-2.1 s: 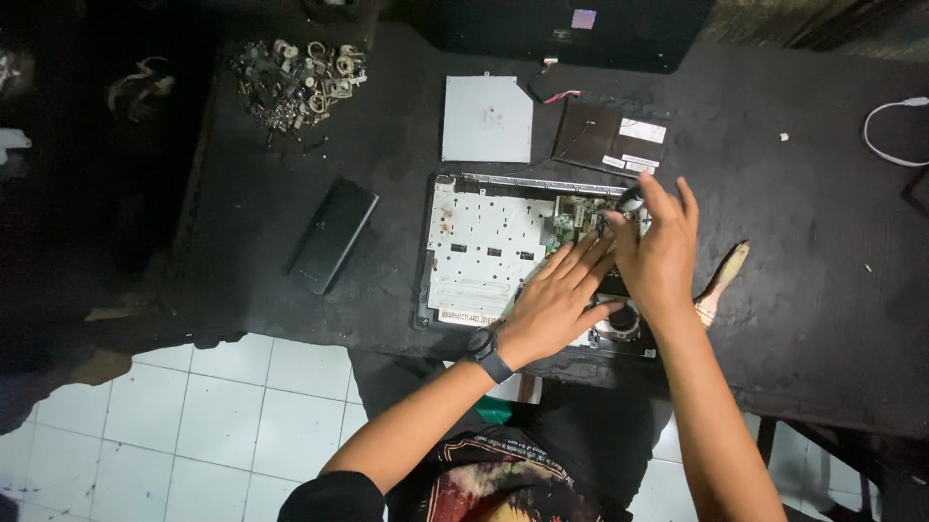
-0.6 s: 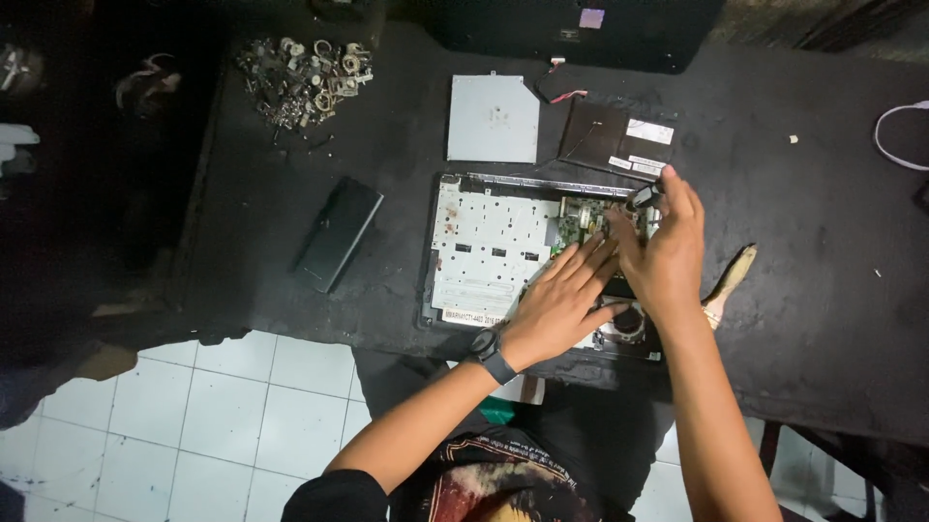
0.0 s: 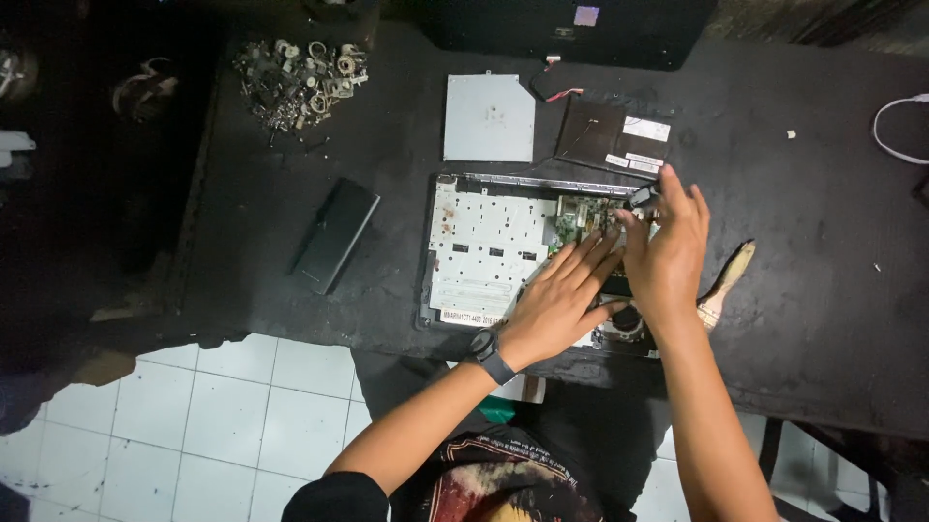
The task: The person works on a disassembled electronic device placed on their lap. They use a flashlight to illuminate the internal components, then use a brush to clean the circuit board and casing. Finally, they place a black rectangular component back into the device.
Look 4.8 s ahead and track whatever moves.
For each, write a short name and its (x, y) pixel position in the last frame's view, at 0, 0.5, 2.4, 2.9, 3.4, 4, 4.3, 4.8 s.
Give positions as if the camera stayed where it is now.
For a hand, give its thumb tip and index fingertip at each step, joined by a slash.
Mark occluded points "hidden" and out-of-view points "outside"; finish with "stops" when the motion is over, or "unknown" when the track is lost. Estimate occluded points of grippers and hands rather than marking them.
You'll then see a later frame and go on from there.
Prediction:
small black and silver flashlight: (643, 196) (639, 203) (615, 469) (604, 475) (600, 475) (678, 252) stops
right hand: (623, 215)/(669, 173) (621, 217)/(656, 178) (589, 458)/(567, 434) (582, 457)/(565, 434) (603, 479)/(572, 446) (683, 281)/(706, 232) (640, 162)/(641, 138) (602, 207)/(604, 194)

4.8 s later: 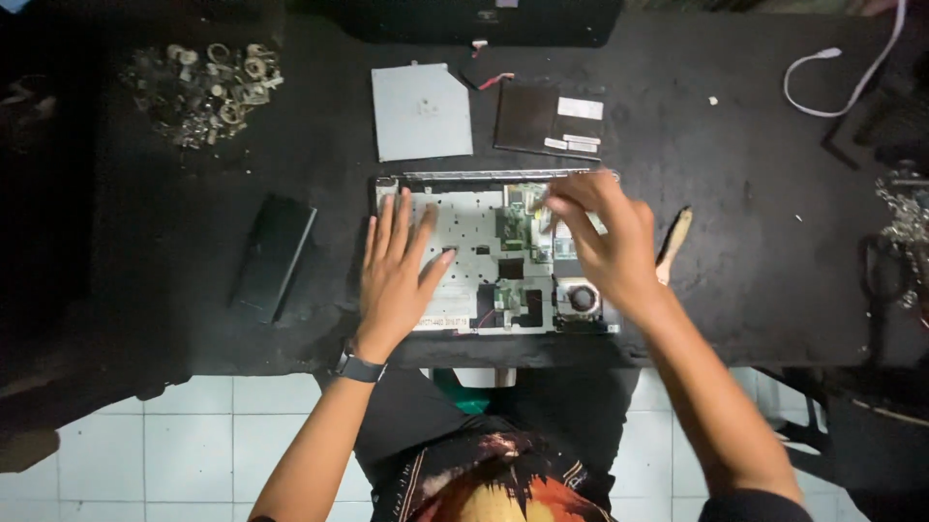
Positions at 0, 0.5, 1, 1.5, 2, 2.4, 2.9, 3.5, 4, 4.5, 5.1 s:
right hand: (548, 195)/(548, 182) (584, 255)/(582, 249) (565, 263)/(559, 254) (567, 270)/(562, 261) (566, 267)/(561, 258) (564, 267)/(560, 257) (565, 269)/(559, 262) (566, 268)/(561, 259) stops

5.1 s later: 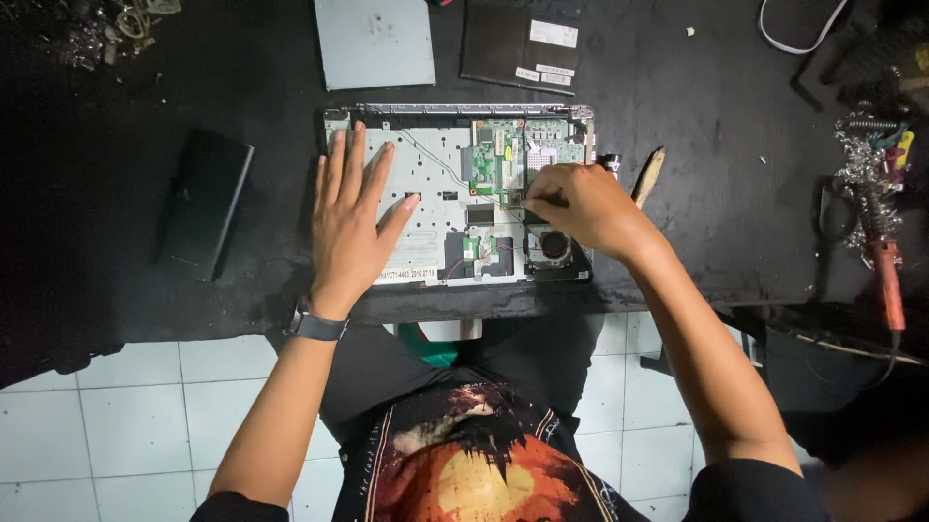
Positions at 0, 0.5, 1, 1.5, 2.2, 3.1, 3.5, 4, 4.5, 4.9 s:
flat black laptop battery: (520, 45) (520, 45) (520, 45) (520, 45) (520, 45) (520, 45) (520, 45) (517, 37) (525, 37) (577, 31)
right hand: (535, 208)/(530, 198) (557, 218)/(558, 214) (557, 145)/(556, 134) (563, 157)/(559, 155) (534, 136)/(544, 140) (370, 76)/outside (379, 60)/outside (495, 88)/outside (508, 93)/outside (592, 43)/(580, 10)

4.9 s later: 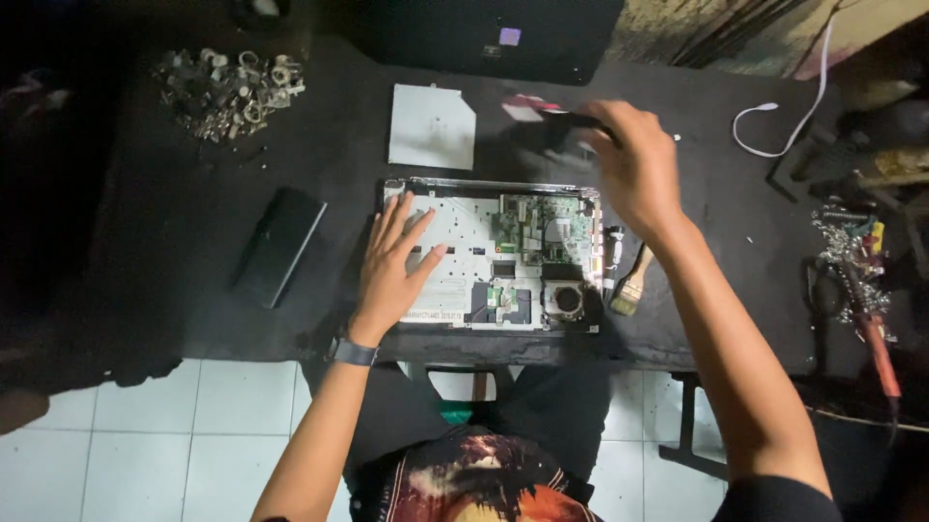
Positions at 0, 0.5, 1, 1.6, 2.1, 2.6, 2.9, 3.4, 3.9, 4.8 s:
flat black laptop battery: (584, 130) (568, 397) (458, 320) (437, 269) (435, 272) stops
left hand: (444, 249)/(434, 210) (453, 315)/(479, 326) (426, 330)/(419, 301) (398, 283)/(387, 257) (393, 284)/(385, 259) (394, 285)/(389, 258) (394, 286)/(391, 257) (487, 328)/(477, 270) stops
right hand: (596, 139)/(586, 117) (617, 403)/(619, 374) (527, 280)/(484, 260) (450, 249)/(432, 234) (454, 254)/(450, 236) (468, 270)/(464, 241) (469, 272)/(464, 243) (514, 263)/(515, 232) (525, 248)/(531, 249) (511, 258)/(511, 259)

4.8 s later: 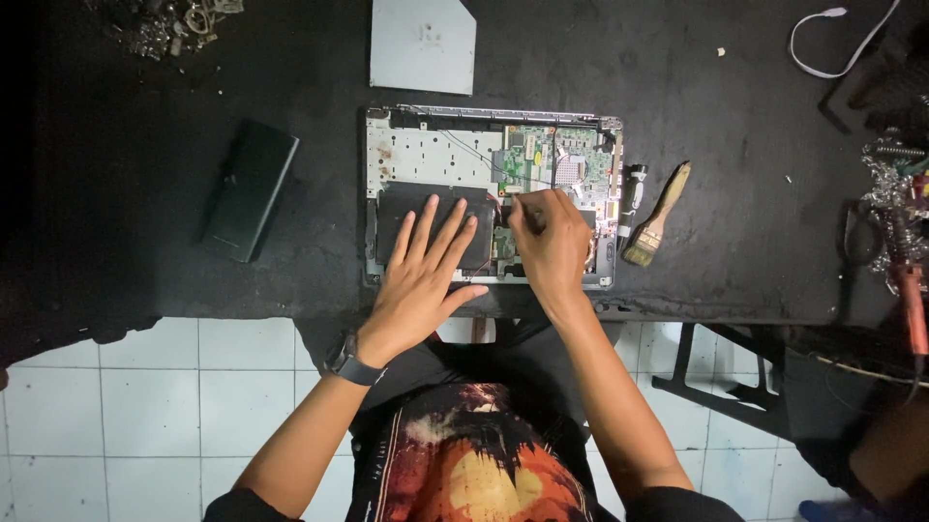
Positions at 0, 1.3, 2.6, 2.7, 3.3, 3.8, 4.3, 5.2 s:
left hand: (488, 289)/(478, 220) (487, 288)/(479, 221) (488, 290)/(479, 222) (489, 289)/(480, 221) (486, 278)/(479, 225) (504, 193)/(504, 190) stops
right hand: (517, 203)/(518, 205) (517, 203)/(518, 204) (517, 209)/(520, 203) (517, 209)/(520, 204) (524, 199)/(527, 199) (528, 194)/(525, 186) (534, 193)/(527, 194) (533, 192)/(528, 196)

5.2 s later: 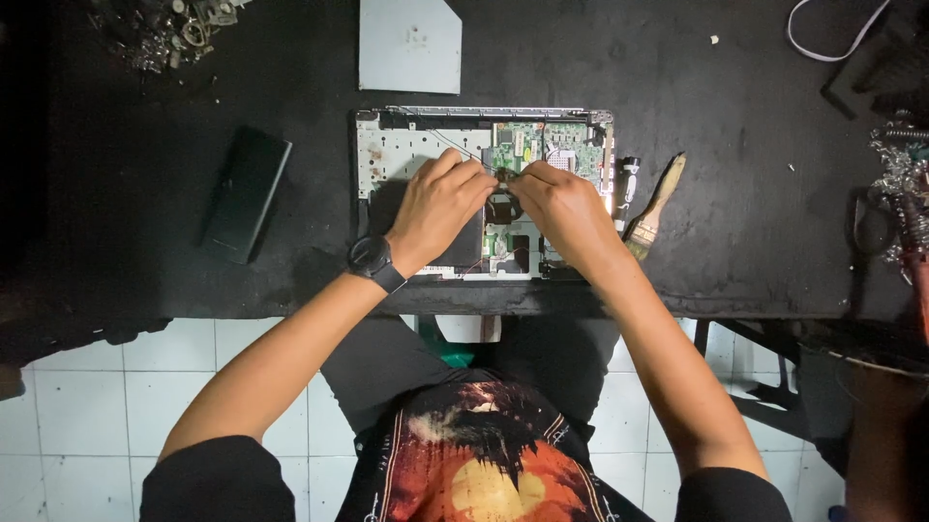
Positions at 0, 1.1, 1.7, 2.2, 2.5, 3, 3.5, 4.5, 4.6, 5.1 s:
wooden-handled paintbrush: (655, 207) (655, 207) (655, 207) (655, 207) (657, 204) (661, 156) (613, 138) (529, 93) (502, 100) (496, 97)
left hand: (491, 190)/(488, 190) (482, 197)/(481, 187) (351, 361)/(312, 352) (349, 355)/(313, 347) (350, 354)/(313, 348) (350, 355)/(313, 347) (349, 355)/(312, 348) (350, 357)/(312, 349) (350, 356)/(312, 348) (344, 296)/(339, 288)
right hand: (521, 189)/(517, 192) (553, 208)/(546, 193) (545, 351)/(542, 339) (660, 288)/(674, 288) (650, 201)/(669, 218) (653, 161)/(650, 158) (601, 145)/(607, 134) (520, 106)/(522, 104) (498, 108)/(494, 112) (491, 109)/(491, 112)

